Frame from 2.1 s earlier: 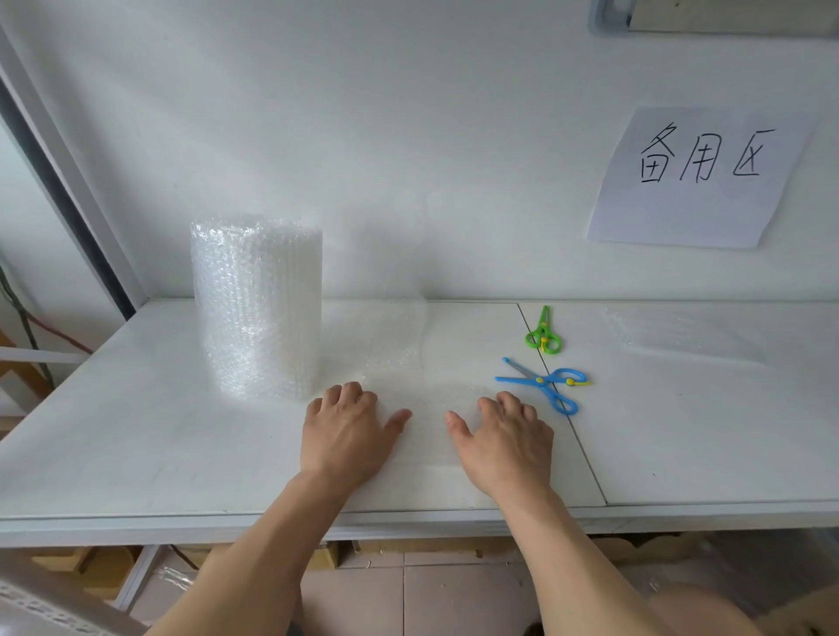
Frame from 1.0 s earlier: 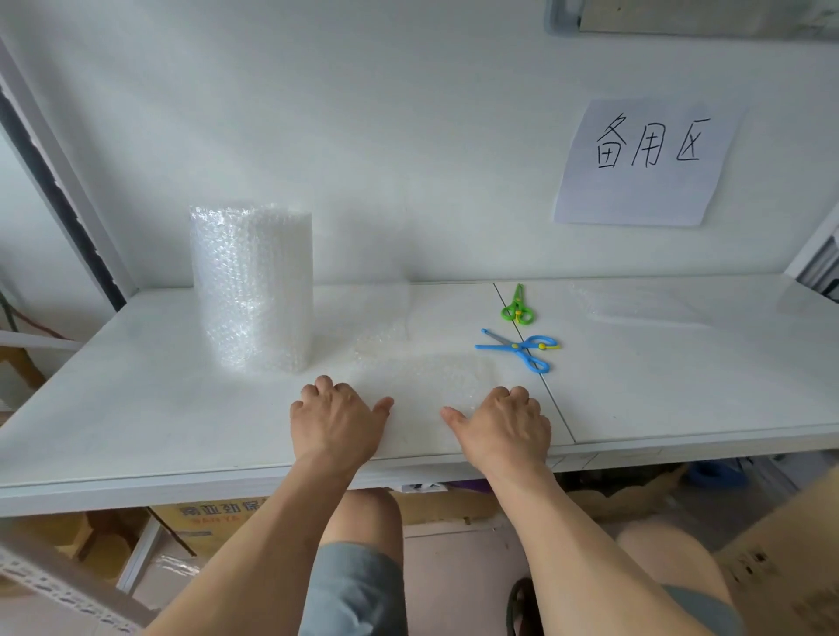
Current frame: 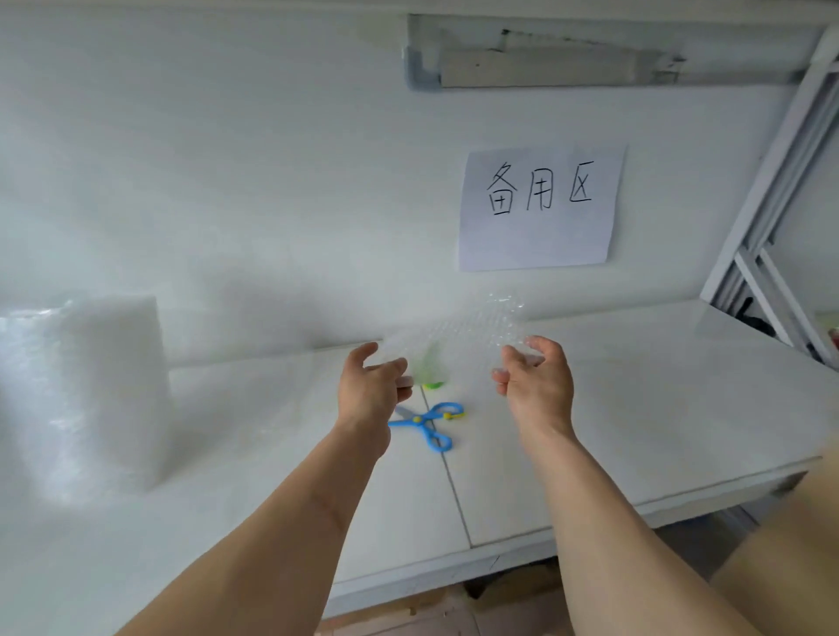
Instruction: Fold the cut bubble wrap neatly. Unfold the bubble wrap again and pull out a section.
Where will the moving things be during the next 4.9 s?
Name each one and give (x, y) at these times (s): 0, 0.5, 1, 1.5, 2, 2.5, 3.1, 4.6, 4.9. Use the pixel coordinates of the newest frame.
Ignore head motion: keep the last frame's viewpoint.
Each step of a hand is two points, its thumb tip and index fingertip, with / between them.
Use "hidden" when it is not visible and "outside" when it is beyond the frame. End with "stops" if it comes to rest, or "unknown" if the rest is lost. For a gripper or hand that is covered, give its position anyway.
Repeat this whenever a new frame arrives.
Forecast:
roll of bubble wrap: (89, 397) (89, 397) (89, 397) (89, 397) (89, 397) (82, 398) (64, 395) (20, 410) (35, 420)
cut piece of bubble wrap: (452, 337) (552, 342) (554, 354) (560, 357) stops
left hand: (401, 363)/(379, 346) (510, 330)/(494, 322) (516, 350)/(497, 338) (400, 378)/(395, 379) (242, 400)/(230, 381) (219, 401)/(219, 399) (220, 401)/(234, 420) (198, 389)/(198, 396) (193, 389)/(199, 395)
right hand: (510, 349)/(523, 340) (601, 334)/(620, 326) (603, 366)/(627, 352) (469, 360)/(471, 351) (274, 391)/(296, 381) (267, 381)/(266, 398) (299, 379)/(299, 390) (284, 388)/(292, 394) (287, 395)/(271, 404)

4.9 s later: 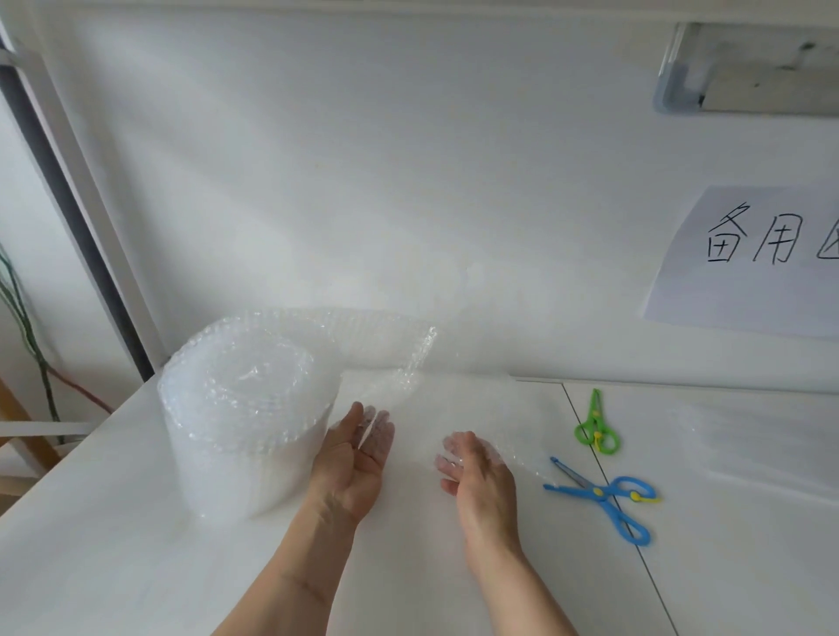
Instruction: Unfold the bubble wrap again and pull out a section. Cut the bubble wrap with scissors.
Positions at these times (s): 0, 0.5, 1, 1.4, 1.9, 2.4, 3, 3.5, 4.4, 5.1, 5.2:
roll of bubble wrap: (246, 414) (241, 408) (214, 414) (213, 411) (225, 409) stops
blue scissors: (602, 494) (602, 494) (602, 494) (602, 494) (602, 494) (602, 494) (567, 481) (510, 506) (464, 547) (479, 457) (465, 451)
left hand: (369, 405)/(370, 410) (385, 397)/(380, 400) (369, 403)/(363, 403) (382, 406)/(377, 414) (410, 418)/(408, 421) (429, 417)/(431, 422) (427, 412)/(429, 418) (408, 398)/(414, 402) (415, 406)/(420, 414) (431, 418)/(436, 427) (437, 421)/(441, 428)
right hand: (466, 434)/(447, 439) (461, 422)/(444, 432) (472, 410)/(457, 420) (451, 422)/(440, 437) (456, 447)/(463, 465) (560, 481)/(563, 490) (584, 508)/(580, 485) (534, 518)/(532, 512) (489, 580)/(517, 587) (478, 485)/(483, 490) (468, 481)/(477, 491)

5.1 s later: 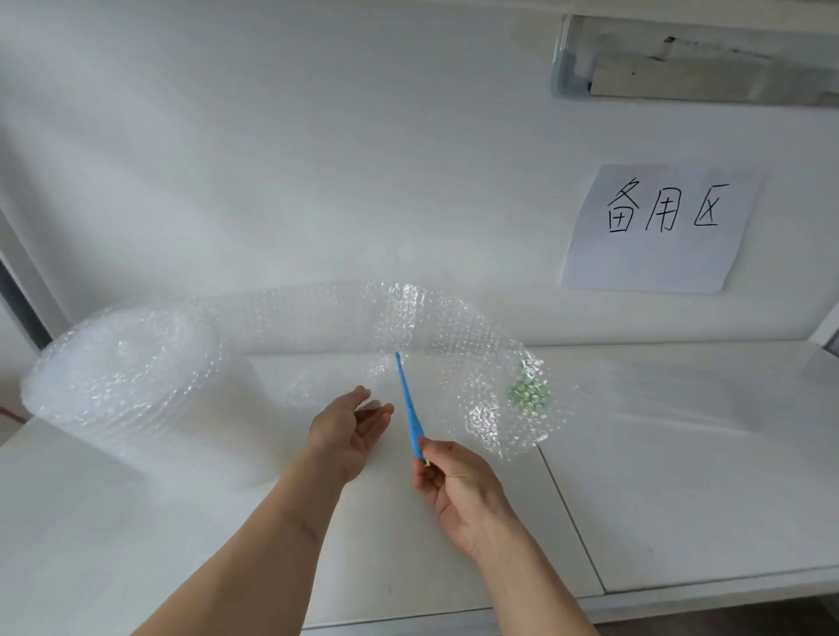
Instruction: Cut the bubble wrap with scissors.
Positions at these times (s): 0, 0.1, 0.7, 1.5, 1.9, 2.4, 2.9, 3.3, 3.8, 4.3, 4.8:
blue scissors: (413, 420) (401, 416) (382, 431) (395, 436) (400, 428) (407, 419) (406, 418) (408, 416) stops
left hand: (370, 392)/(376, 399) (376, 393)/(381, 400) (378, 390)/(382, 404) (372, 382)/(377, 390) (389, 374)/(390, 385) (389, 384)/(387, 390) (390, 383)/(388, 389) (392, 387)/(387, 392) (400, 376)/(400, 390) (404, 390)/(397, 402) (397, 376)/(396, 392)
right hand: (413, 445)/(418, 448) (404, 442)/(413, 450) (363, 444)/(373, 471) (378, 445)/(382, 486) (384, 446)/(392, 471) (395, 428)/(396, 465) (392, 428)/(395, 461) (395, 425)/(393, 455) stops

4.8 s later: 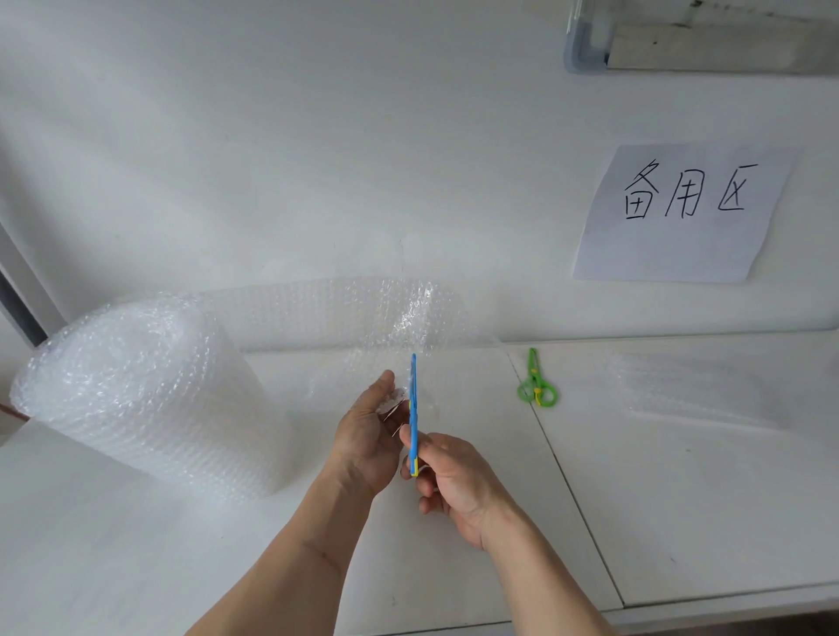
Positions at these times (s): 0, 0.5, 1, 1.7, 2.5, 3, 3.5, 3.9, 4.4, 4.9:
blue scissors: (414, 413) (417, 410) (410, 412) (412, 405) (415, 394) (414, 385) (414, 378) (413, 374) (413, 370) (414, 360)
left hand: (401, 374)/(400, 391) (407, 390)/(398, 403) (401, 390)/(391, 413) (402, 394)/(401, 403) (400, 397)/(388, 409) (396, 395)/(384, 412) stops
right hand: (398, 426)/(400, 454) (399, 425)/(403, 451) (393, 428)/(400, 458) (395, 424)/(403, 448) (400, 406)/(406, 432) (400, 399)/(404, 423) (404, 392)/(401, 413) (399, 386)/(400, 413) (400, 383)/(401, 408) (401, 366)/(401, 398)

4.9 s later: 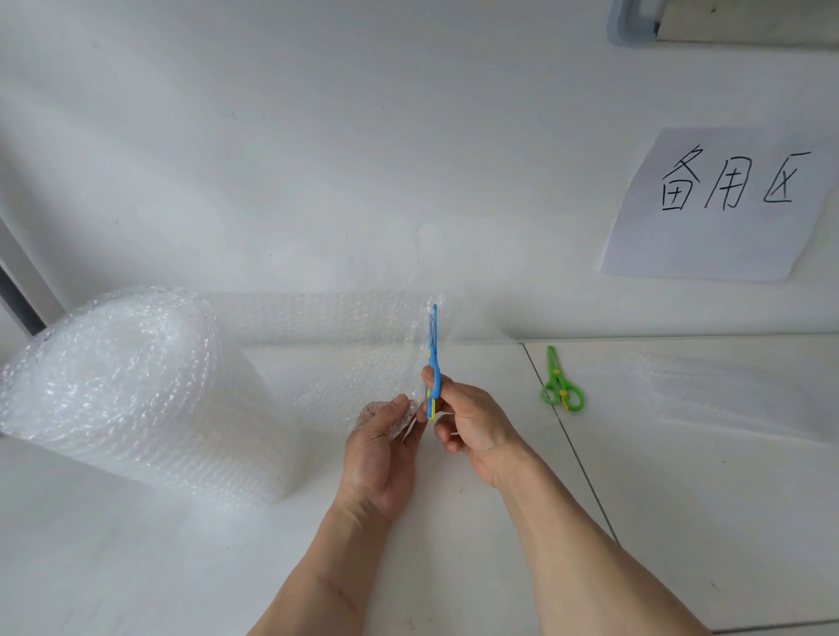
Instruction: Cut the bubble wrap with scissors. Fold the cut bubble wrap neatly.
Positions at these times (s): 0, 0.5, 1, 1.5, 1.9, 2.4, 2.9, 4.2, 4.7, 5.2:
roll of bubble wrap: (144, 393) (144, 393) (144, 395) (141, 395) (139, 396) (140, 395) (141, 392) (163, 393) (152, 397) (152, 397)
blue scissors: (434, 361) (435, 351) (434, 344) (434, 337) (434, 329) (439, 323) (448, 355) (596, 421) (592, 423) (600, 434)
left hand: (410, 401)/(398, 410) (409, 401)/(398, 410) (410, 401)/(396, 410) (411, 403)/(396, 411) (411, 403)/(397, 412) (410, 404)/(397, 412) (387, 382)/(391, 387) (425, 434)/(429, 439) (485, 452)/(470, 422) (451, 468)/(459, 433)
right hand: (420, 367)/(419, 402) (421, 362)/(425, 393) (421, 358)/(421, 382) (419, 347)/(420, 375) (422, 339)/(418, 360) (426, 334)/(427, 357) (430, 375)/(435, 394) (611, 445)/(622, 459) (623, 445)/(631, 447) (484, 468)/(483, 431)

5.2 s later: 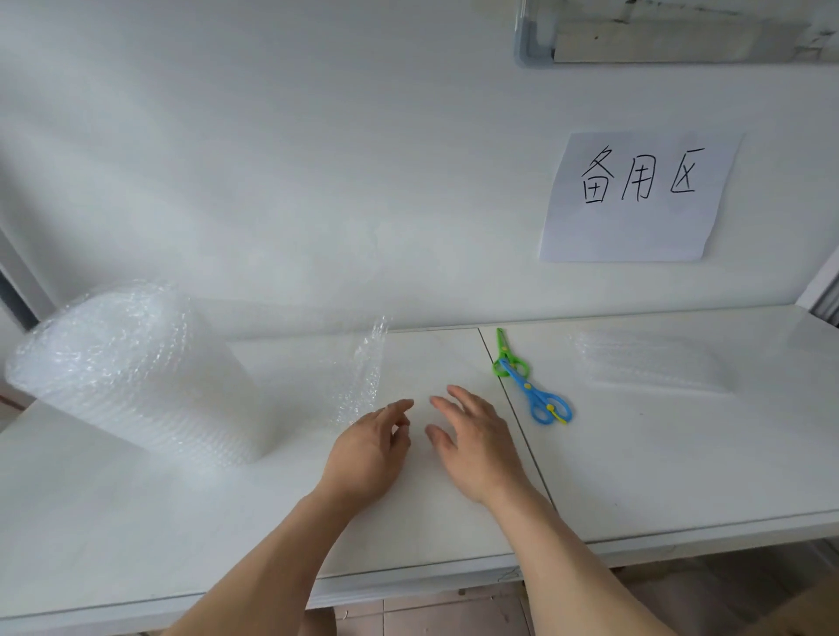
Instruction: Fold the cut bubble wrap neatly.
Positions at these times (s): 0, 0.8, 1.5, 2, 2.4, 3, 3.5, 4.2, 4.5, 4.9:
cut piece of bubble wrap: (422, 472) (427, 528) (427, 506) (426, 452) (422, 451) (421, 447) (423, 447) (432, 451) (430, 445) (425, 444)
left hand: (402, 427)/(411, 399) (372, 476)/(375, 467) (357, 583)/(369, 523) (356, 459)/(358, 484) (355, 451)/(346, 479) (368, 474)/(357, 436) (395, 447)/(379, 439) (415, 467)/(414, 448) (400, 463)/(399, 434) (411, 478)/(390, 431)
right hand: (430, 426)/(432, 398) (441, 436)/(454, 469) (460, 447)/(455, 481) (494, 413)/(462, 440) (469, 435)/(471, 455) (473, 426)/(484, 441) (476, 424)/(491, 434) (481, 428)/(499, 438) (483, 432)/(498, 439) (480, 443)/(495, 449)

